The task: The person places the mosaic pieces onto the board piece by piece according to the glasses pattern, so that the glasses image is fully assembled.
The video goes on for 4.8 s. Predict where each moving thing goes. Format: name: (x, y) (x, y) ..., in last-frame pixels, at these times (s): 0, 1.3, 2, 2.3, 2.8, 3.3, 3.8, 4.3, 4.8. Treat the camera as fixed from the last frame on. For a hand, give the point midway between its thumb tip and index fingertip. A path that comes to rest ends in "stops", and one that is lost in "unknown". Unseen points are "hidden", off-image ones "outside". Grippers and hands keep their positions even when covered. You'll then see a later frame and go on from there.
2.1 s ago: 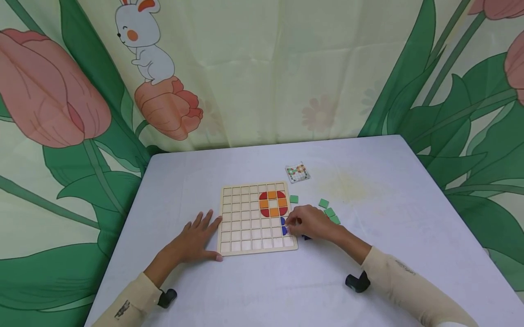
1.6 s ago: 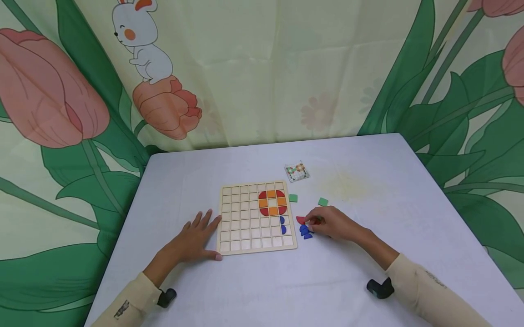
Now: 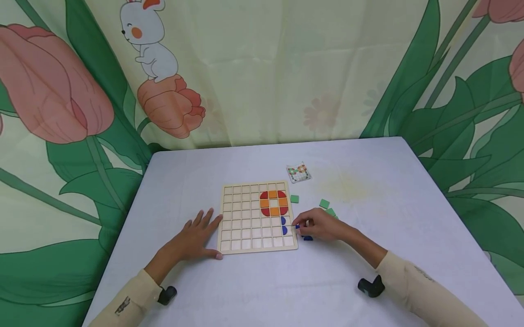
blue semicircle tile: (297, 226) (280, 238) (280, 241) stops
right hand: (297, 232) (278, 243) (281, 243) (281, 245) (286, 237) (303, 211) (299, 199) stops

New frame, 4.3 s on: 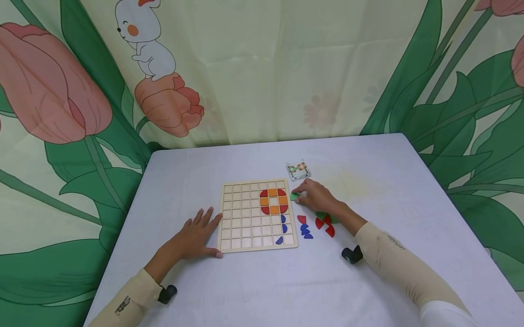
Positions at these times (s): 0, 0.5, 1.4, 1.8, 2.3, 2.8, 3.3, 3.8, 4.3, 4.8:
green square tile: (295, 196) (295, 200) (280, 196) (268, 197) (258, 201) stops
right hand: (297, 198) (298, 201) (282, 197) (269, 199) (260, 201) (257, 203) (257, 204) (259, 202) (293, 198) (321, 200)

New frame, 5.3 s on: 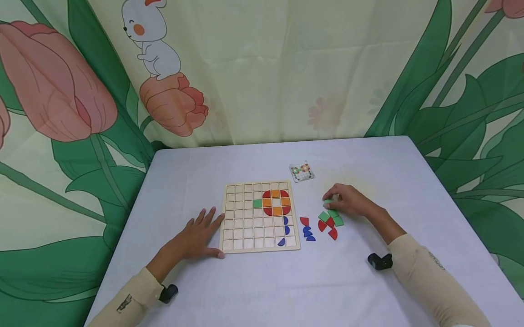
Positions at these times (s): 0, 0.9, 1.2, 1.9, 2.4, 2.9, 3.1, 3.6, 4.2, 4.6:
green square tile: (327, 203) (300, 197) (283, 196) (257, 199) (248, 202) stops
right hand: (327, 204) (299, 198) (283, 199) (259, 200) (250, 204) (249, 205) (251, 204) (286, 201) (319, 215) (323, 222)

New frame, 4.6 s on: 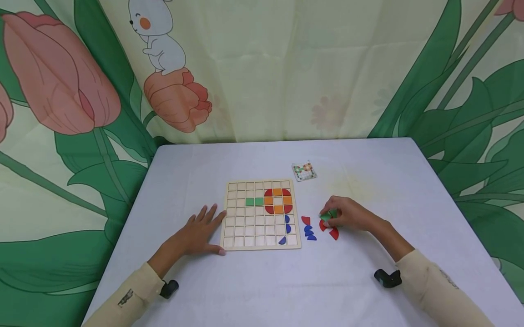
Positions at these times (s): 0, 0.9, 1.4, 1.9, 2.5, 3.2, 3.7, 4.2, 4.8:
red quarter-circle tile: (323, 224) (321, 224) (320, 223) (315, 213) (294, 205) (266, 192) (256, 189) (250, 186) (250, 190)
right hand: (325, 222) (324, 228) (321, 228) (311, 218) (293, 208) (265, 196) (255, 191) (249, 190) (248, 193)

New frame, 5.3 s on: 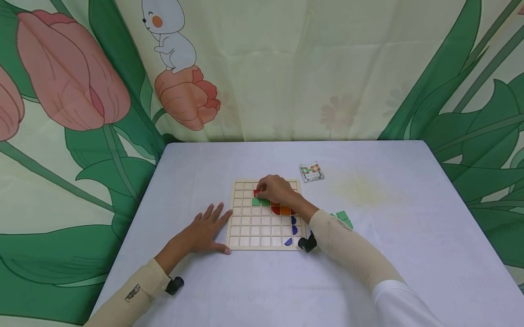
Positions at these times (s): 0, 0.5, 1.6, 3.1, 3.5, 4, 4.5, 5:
green square tile: (333, 215) (333, 215) (333, 215) (333, 215) (333, 215) (333, 217) (329, 210) (308, 203)
right hand: (259, 194) (261, 195) (265, 190) (320, 207) (332, 218) (333, 221) (328, 214) (306, 206)

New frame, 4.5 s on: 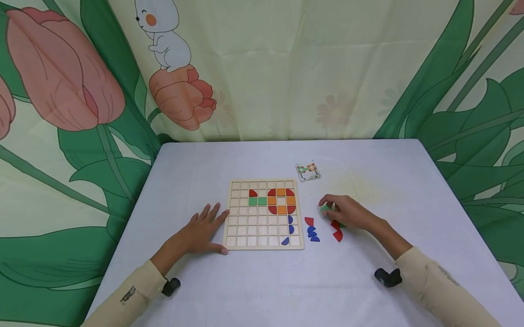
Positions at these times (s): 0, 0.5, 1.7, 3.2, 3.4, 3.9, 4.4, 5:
green square tile: (325, 209) (304, 202) (249, 191) (243, 192) stops
right hand: (324, 213) (303, 205) (250, 193) (244, 194) (245, 194) (246, 194) (247, 195) (263, 194)

